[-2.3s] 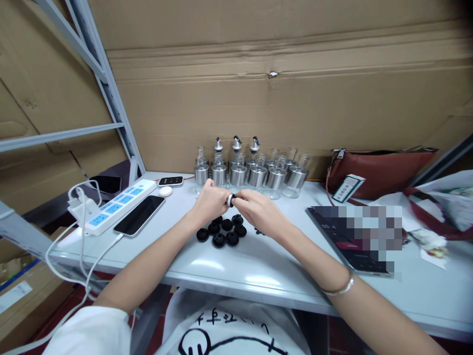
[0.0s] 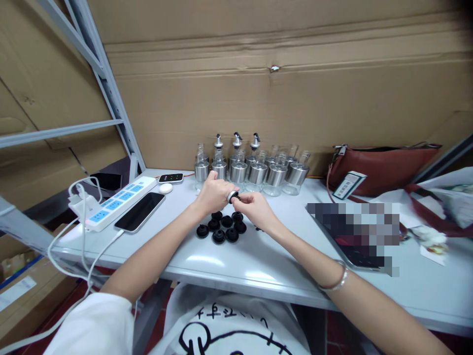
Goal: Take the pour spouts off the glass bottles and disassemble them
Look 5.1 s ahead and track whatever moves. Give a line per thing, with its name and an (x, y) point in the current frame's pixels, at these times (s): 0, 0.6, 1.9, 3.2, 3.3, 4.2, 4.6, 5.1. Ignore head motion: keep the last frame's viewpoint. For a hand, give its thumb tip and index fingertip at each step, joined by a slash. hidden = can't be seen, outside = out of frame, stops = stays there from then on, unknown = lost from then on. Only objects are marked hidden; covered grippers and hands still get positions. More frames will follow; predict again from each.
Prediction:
silver metal pour spout: (230, 196) (225, 197) (224, 197) (224, 193) (223, 193) (217, 189) hidden hidden
black rubber spout stopper: (234, 197) (229, 198) (228, 198) (230, 194) (230, 194) (240, 190) (230, 207) (227, 210)
left hand: (237, 188)/(226, 197) (225, 194)/(222, 201) (228, 190)/(221, 197) (221, 191)/(218, 197) (221, 191)/(218, 197) (220, 193)/(217, 187) (224, 196)/(220, 188) (227, 199)/(223, 187)
right hand: (232, 200)/(243, 212) (232, 203)/(236, 205) (228, 199)/(228, 210) (231, 201)/(230, 197) (232, 200)/(230, 195) (245, 194)/(240, 189) (238, 206)/(228, 204) (246, 202)/(235, 196)

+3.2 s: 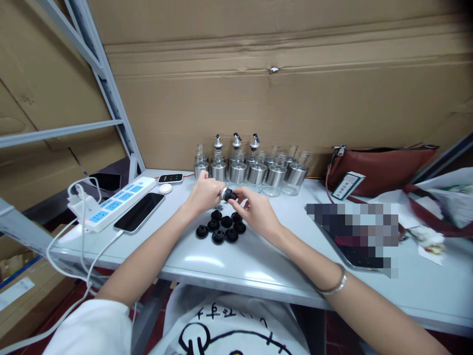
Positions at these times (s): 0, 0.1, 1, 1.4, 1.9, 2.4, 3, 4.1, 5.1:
black rubber spout stopper: (230, 194) (230, 194) (240, 190) (230, 207) (227, 211) stops
glass bottle with steel sleeve: (218, 158) (218, 158) (218, 158) (218, 158) (218, 158) (218, 158) (217, 159) (260, 180) (248, 187)
silver metal pour spout: (218, 142) (218, 142) (218, 142) (218, 142) (218, 142) (218, 142) (218, 140) (260, 139) (239, 141)
black plastic spout lever: hidden hidden hidden hidden hidden hidden hidden (254, 126) (233, 133)
left hand: (220, 191)/(218, 197) (221, 192)/(217, 197) (220, 193)/(216, 188) (224, 196)/(220, 188) (227, 200)/(223, 187) (226, 188)/(223, 178) (224, 149)/(219, 135) (292, 146)/(275, 146) (258, 140)/(250, 145)
right hand: (231, 201)/(230, 197) (232, 200)/(230, 195) (245, 194)/(240, 189) (237, 206)/(227, 204) (245, 203)/(235, 196) (243, 198)/(233, 195) (260, 180)/(253, 179) (241, 193)/(257, 172) (242, 200)/(240, 189)

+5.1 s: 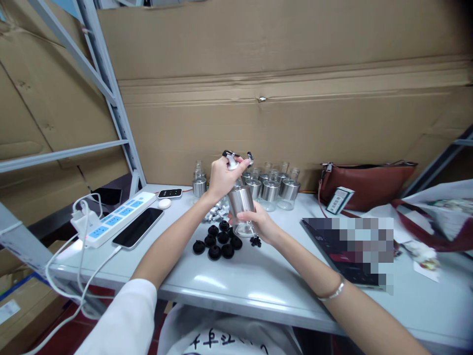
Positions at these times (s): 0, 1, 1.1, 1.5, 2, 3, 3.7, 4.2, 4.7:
glass bottle with steel sleeve: (240, 203) (242, 200) (242, 202) (252, 194) (242, 195) (218, 183) (216, 183) hidden hidden
silver metal pour spout: (232, 162) (233, 157) (226, 150) (234, 164) (227, 161) (215, 165) (218, 172) (200, 160) (210, 164)
black plastic spout lever: (227, 154) (223, 146) (222, 145) (236, 156) (229, 153) hidden hidden hidden hidden
left hand: (249, 161)/(243, 164) (243, 145)/(242, 162) (238, 143)/(238, 158) (247, 173)/(245, 168) (243, 173)/(240, 167) (222, 171)/(221, 168) (219, 177)/(218, 170) (208, 162)/(210, 160) (216, 170)/(219, 167)
right hand: (236, 215)/(235, 205) (236, 214)/(241, 193) (237, 213)/(242, 192) (239, 200)/(251, 188) (246, 196)/(244, 186) (252, 192)/(253, 181) (248, 195)/(248, 186) stops

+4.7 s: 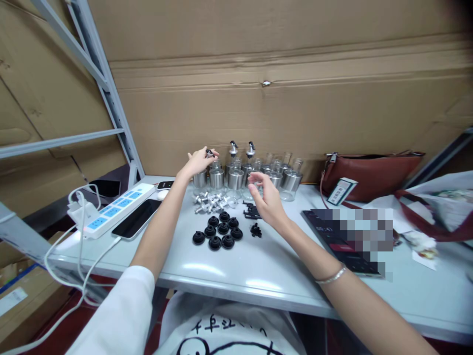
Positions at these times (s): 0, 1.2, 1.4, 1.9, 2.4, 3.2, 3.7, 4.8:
silver metal pour spout: (209, 154) (234, 219) (227, 201) (226, 200) (232, 201) (235, 200) (229, 199) (237, 200)
black plastic spout lever: hidden hidden (254, 178) (255, 204) hidden hidden hidden hidden
small black spout cap: hidden hidden (226, 191) (225, 198) (230, 198) (239, 198) (247, 205) (270, 230)
left hand: (216, 160)/(219, 157) (238, 240)/(238, 234) (242, 222)/(236, 210) (232, 203)/(229, 200) (232, 206)/(231, 200) (235, 203)/(233, 210) (233, 202)/(232, 199) (235, 204)/(237, 201)
right hand: (250, 185)/(249, 176) (253, 193)/(247, 198) (261, 179)/(261, 190) (255, 202)/(259, 213) (242, 198)/(241, 197) (238, 202)/(241, 207) (251, 209)/(251, 210) (239, 191)/(239, 206)

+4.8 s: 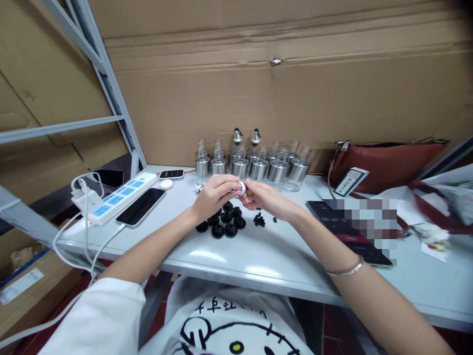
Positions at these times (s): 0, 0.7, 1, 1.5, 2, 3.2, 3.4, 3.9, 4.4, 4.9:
silver metal pour spout: (241, 188) (233, 186) (229, 185) (224, 185) (211, 171) hidden hidden hidden hidden hidden
black rubber spout stopper: (245, 189) (239, 188) (235, 189) (228, 188) (228, 203) stops
small black spout cap: (275, 219) hidden hidden hidden hidden (274, 218) (268, 215) (257, 215) hidden hidden
left hand: (239, 193)/(241, 190) (232, 180)/(225, 187) (230, 174)/(218, 187) (229, 171)/(212, 187) (208, 163)/(202, 175) (225, 187)/(225, 180) (224, 186)/(225, 180) (224, 165)/(224, 159) (238, 140)/(232, 126) (244, 142)/(240, 127)
right hand: (243, 179)/(243, 195) (238, 185)/(248, 190) (233, 191)/(245, 195) (233, 193)/(234, 202) (230, 207)/(230, 206) (280, 224)/(280, 219) (273, 218)/(272, 219) (269, 219)/(257, 216) (268, 200)/(264, 196) (260, 187)/(259, 187)

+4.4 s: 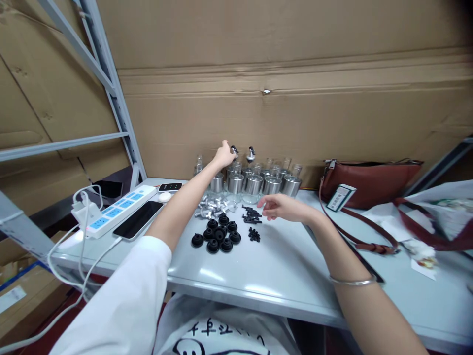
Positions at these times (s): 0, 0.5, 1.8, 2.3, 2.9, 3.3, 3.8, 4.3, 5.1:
glass bottle with steel sleeve: (234, 170) (235, 170) (249, 189) (255, 195) (249, 187) (235, 180) (235, 181) (231, 176) (231, 176)
silver metal pour spout: (234, 153) (236, 152) (238, 150) (236, 148) (235, 148) (236, 157) (236, 169) (242, 199) (239, 204)
black plastic spout lever: hidden hidden (235, 142) (233, 146) (232, 142) (237, 152) (236, 165) (245, 193) (244, 199)
left hand: (234, 157)/(229, 144) (240, 159)/(236, 146) (262, 155)/(249, 157) (260, 154)/(246, 155) (250, 161)/(243, 154) (240, 165)/(240, 160) (235, 172)/(240, 171) (242, 208)/(243, 210) (230, 213)/(234, 213)
right hand: (262, 215)/(258, 211) (254, 202)/(254, 202) (239, 202)/(248, 179) (266, 196)/(237, 201) (248, 187)/(250, 178) (264, 178)/(270, 170) (263, 179)/(268, 172) (242, 207)/(244, 190) (237, 209)/(237, 197)

